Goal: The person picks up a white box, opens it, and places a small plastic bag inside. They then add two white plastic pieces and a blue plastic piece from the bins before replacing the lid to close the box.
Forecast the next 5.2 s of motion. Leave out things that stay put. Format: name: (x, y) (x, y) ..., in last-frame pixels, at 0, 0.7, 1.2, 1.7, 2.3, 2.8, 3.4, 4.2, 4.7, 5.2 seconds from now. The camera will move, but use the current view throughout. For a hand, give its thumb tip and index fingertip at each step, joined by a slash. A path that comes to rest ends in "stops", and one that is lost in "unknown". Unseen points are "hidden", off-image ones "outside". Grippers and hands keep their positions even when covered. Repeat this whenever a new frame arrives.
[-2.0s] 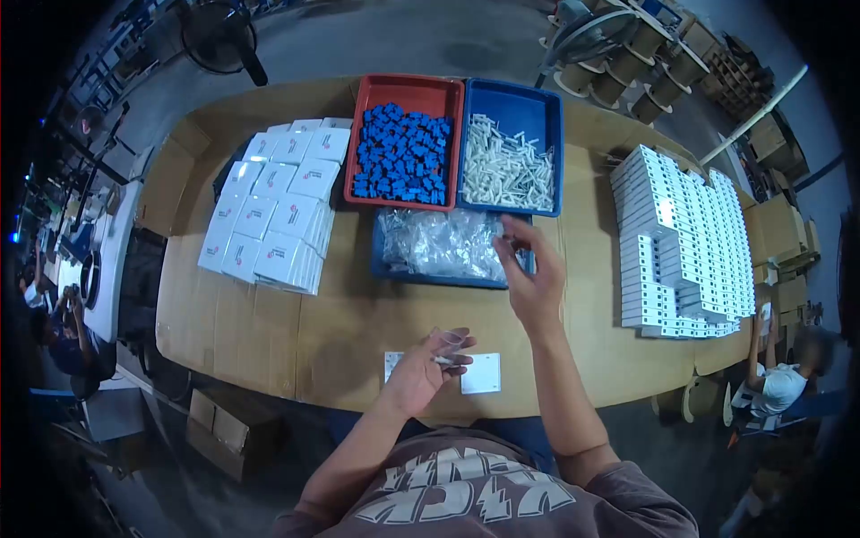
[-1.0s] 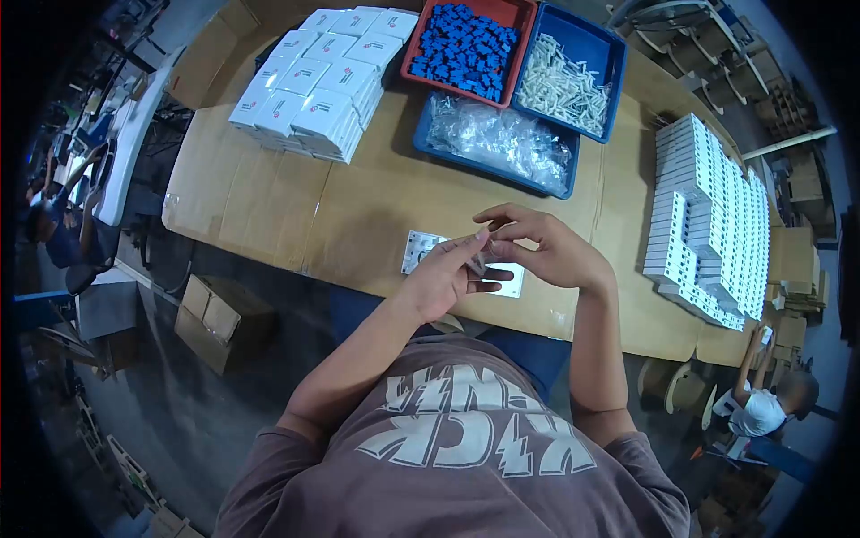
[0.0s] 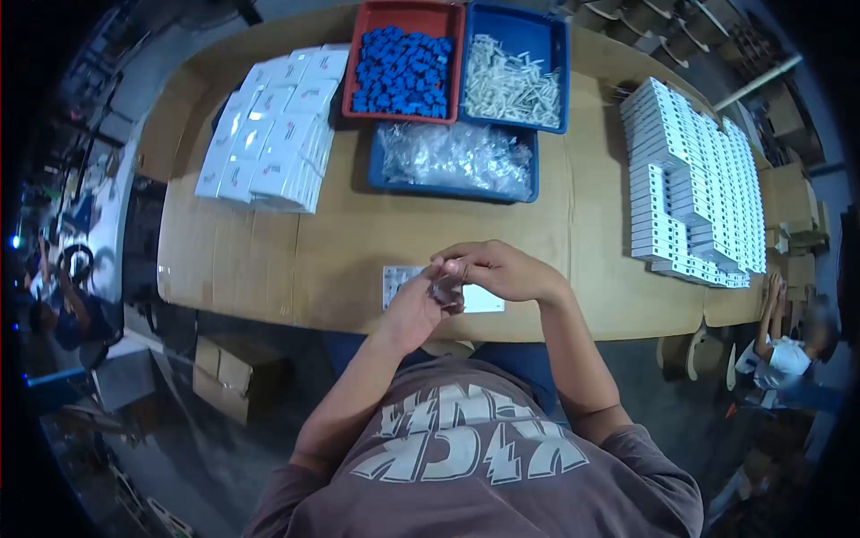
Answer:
small clear plastic bag: (447, 284) (442, 281) (435, 268) (455, 260) (449, 282) (463, 271) (462, 269) stops
small white plastic piece: hidden (439, 289) (433, 277) (453, 272) hidden hidden hidden hidden hidden hidden
thin whitish plastic piece: hidden hidden (602, 65) (535, 217) (453, 272) hidden hidden hidden hidden hidden
left hand: (435, 262)/(458, 265) (429, 263)/(455, 263) (421, 249)/(448, 244) (427, 237)/(476, 235) (432, 255)/(471, 257) (451, 265)/(464, 263) (446, 259)/(447, 254) stops
right hand: (450, 267)/(442, 274) (537, 96)/(536, 84) (628, 77)/(624, 71) (566, 208)/(572, 195) (463, 266)/(464, 257) (483, 279)/(487, 269) (474, 266)/(472, 241) (465, 264)/(464, 254) stops

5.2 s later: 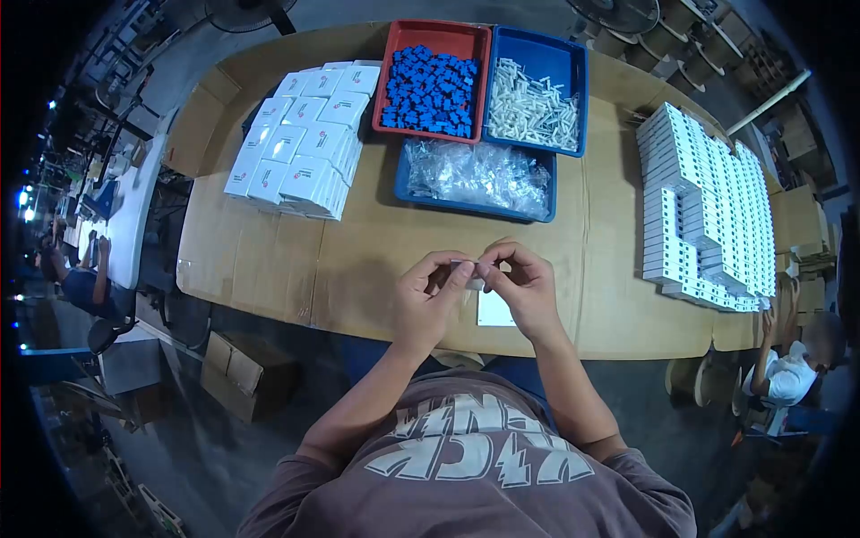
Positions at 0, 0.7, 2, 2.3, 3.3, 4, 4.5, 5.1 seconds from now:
small clear plastic bag: (476, 276) (474, 275) (475, 276) (478, 275) (467, 272) (462, 273) (457, 272) (429, 277)
left hand: (466, 267)/(468, 260) (463, 267)/(463, 258) (468, 269)/(468, 261) (467, 265)/(473, 260) (445, 275)/(455, 262) (450, 277)/(453, 254) (455, 284)/(452, 257) (424, 282)/(428, 267)
right hand: (480, 270)/(481, 263) (484, 271)/(481, 265) (481, 269)/(479, 265) (484, 266)/(483, 265) (480, 286)/(481, 275) (477, 284)/(474, 263) (469, 290)/(464, 257) (449, 279)/(441, 266)

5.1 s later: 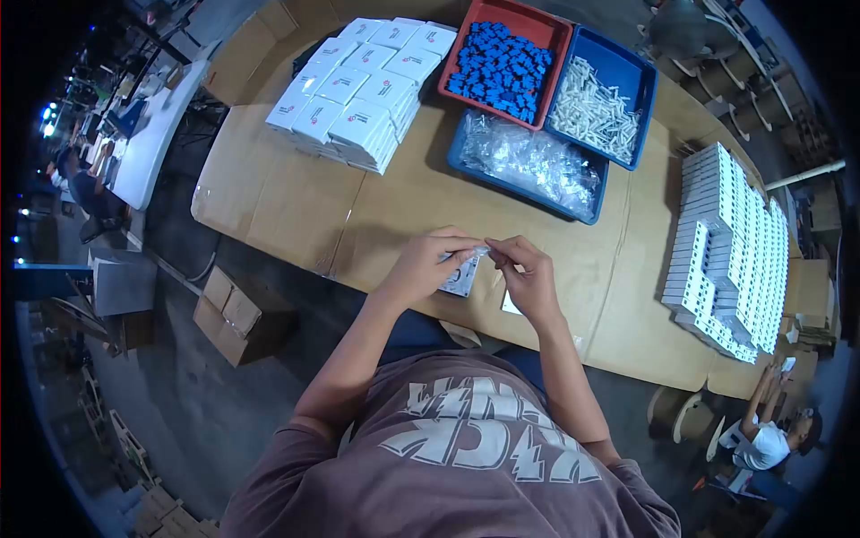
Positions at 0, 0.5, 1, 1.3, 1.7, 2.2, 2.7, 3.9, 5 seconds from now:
small clear plastic bag: (476, 250) (455, 273) (454, 275) (455, 275) (454, 275) (456, 275) (458, 277) (473, 270) (474, 269)
white plastic box base: (458, 274) (458, 274) (458, 274) (458, 274) (458, 274) (458, 274) (460, 271) (475, 269) (471, 271)
left hand: (470, 255)/(476, 240) (444, 276)/(444, 271) (444, 281)/(441, 273) (445, 281)/(444, 271) (444, 282)/(444, 272) (444, 282)/(444, 271) (445, 297)/(447, 279) (458, 294)/(453, 241) (465, 288)/(449, 241)
right hand: (495, 257)/(490, 242) (467, 281)/(469, 273) (463, 281)/(465, 276) (462, 284)/(464, 278) (463, 279)/(468, 276) (468, 288)/(466, 281) (472, 289)/(474, 285) (487, 273)/(485, 264) (510, 35)/(516, 29)

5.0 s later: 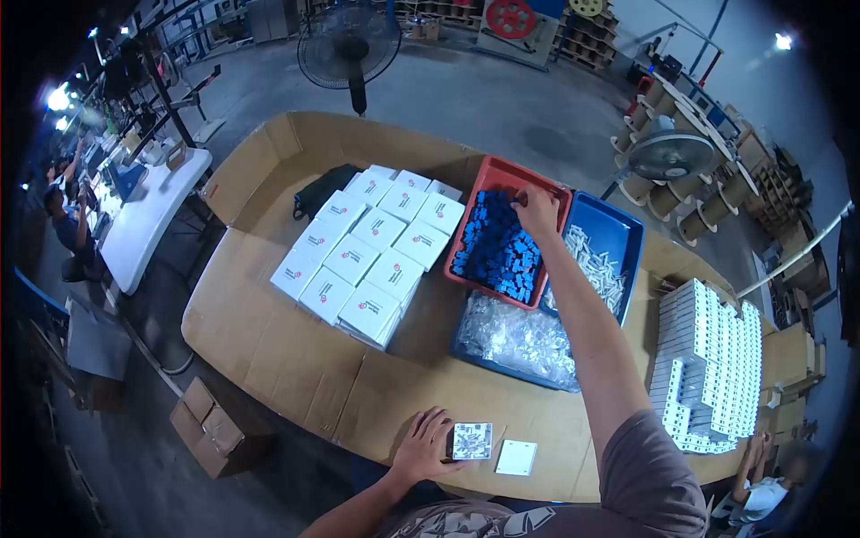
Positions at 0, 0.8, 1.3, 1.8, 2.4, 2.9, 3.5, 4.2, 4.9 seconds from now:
blue plastic connector: hidden (617, 345) (517, 412) (486, 415) (459, 430) (457, 431) (458, 429) (458, 429) (461, 435)
right hand: (514, 206)/(520, 199) (602, 354)/(629, 359) (529, 417)/(512, 403) (483, 426)/(487, 409) (465, 438)/(464, 425) (463, 439)/(461, 426) (458, 447)/(460, 427) (510, 453)/(518, 430) (533, 466)/(547, 449)

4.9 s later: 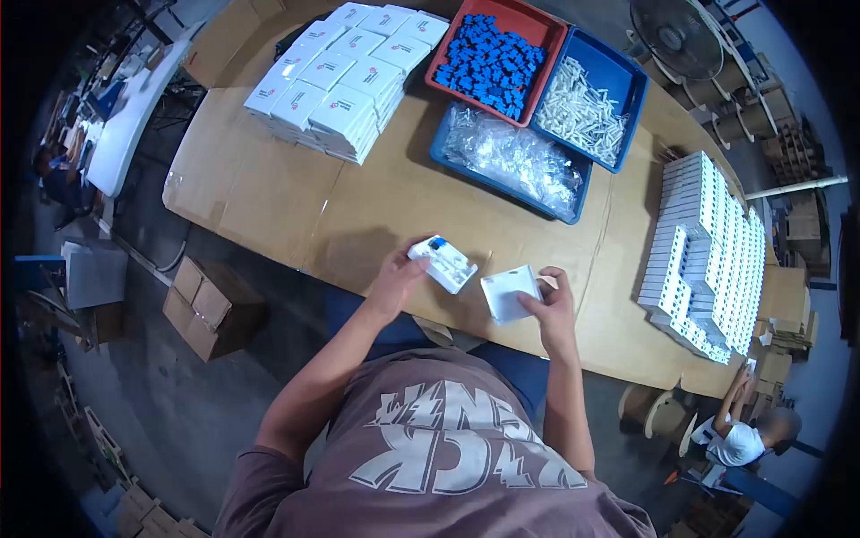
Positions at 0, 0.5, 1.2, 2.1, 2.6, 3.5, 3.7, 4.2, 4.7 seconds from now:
small clear plastic bag: (445, 265) (449, 257) (476, 266) (476, 278) (483, 278) (500, 284) (500, 285) (494, 284) (490, 284)
white plastic box base: (443, 264) (451, 257) (480, 266) (479, 279) (486, 279) (501, 287) (501, 288) (494, 287) (491, 290)
white square box lid: (512, 293) (554, 270) (621, 277) (619, 271) (622, 265) (601, 269) (578, 267) (546, 270) (540, 274)
blue plastic connector: (437, 243) (476, 242) (503, 262) (496, 303) (501, 307) (517, 312) (518, 313) (513, 309) (509, 309)
left hand: (425, 260)/(434, 237) (422, 224)/(475, 224) (451, 241)/(491, 240) (452, 236)/(504, 251) (463, 237)/(513, 256) (479, 238)/(522, 260) (478, 240)/(521, 262) (471, 245)/(514, 265) (467, 245)/(512, 263)
right hand: (520, 293)/(537, 275) (552, 270)/(550, 253) (605, 282)/(576, 231) (595, 296)/(578, 236) (607, 298)/(607, 218) (582, 298)/(565, 222) (555, 286)/(545, 233) (531, 285)/(517, 249) (522, 286)/(506, 258)

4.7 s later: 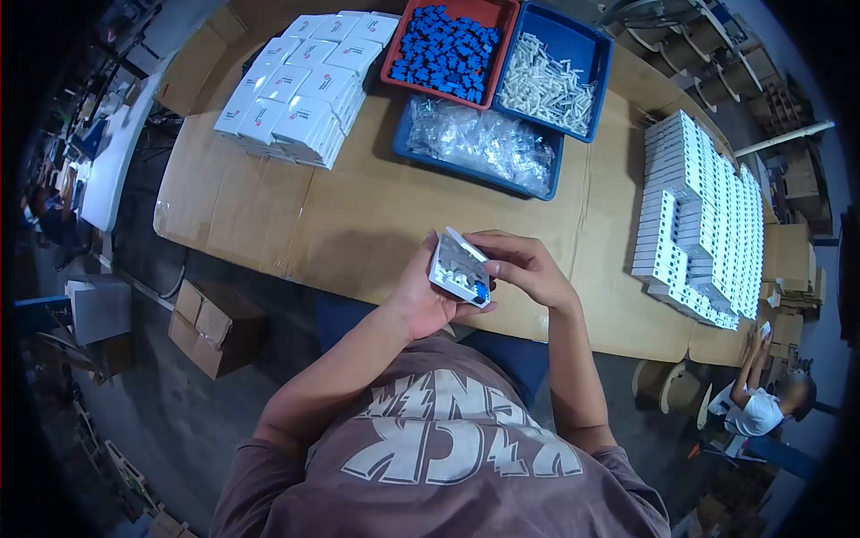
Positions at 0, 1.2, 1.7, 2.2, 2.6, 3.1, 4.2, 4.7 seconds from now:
white plastic box base: (460, 274) (450, 279) (443, 274) (444, 270) (440, 267) (435, 278) (463, 258) (463, 258)
white square box lid: (466, 245) (448, 253) (450, 252) (447, 245) (437, 244) (439, 263) (464, 265) (462, 268)
blue plastic connector: (481, 292) (471, 290) (462, 287) (460, 282) (459, 279) hidden hidden hidden
left hand: (429, 232)/(478, 245) (433, 243)/(465, 250) (434, 243)/(461, 250) (426, 236)/(462, 248) (427, 236)/(457, 245) (409, 236)/(452, 245) (452, 254)/(456, 241) (458, 275)/(456, 250)
right hand: (485, 266)/(467, 239) (452, 259)/(441, 250) (446, 259)/(438, 265) (448, 244)/(444, 266) (444, 249)/(432, 252) (440, 272)/(434, 244) (479, 249)/(475, 242) (473, 266)/(475, 238)

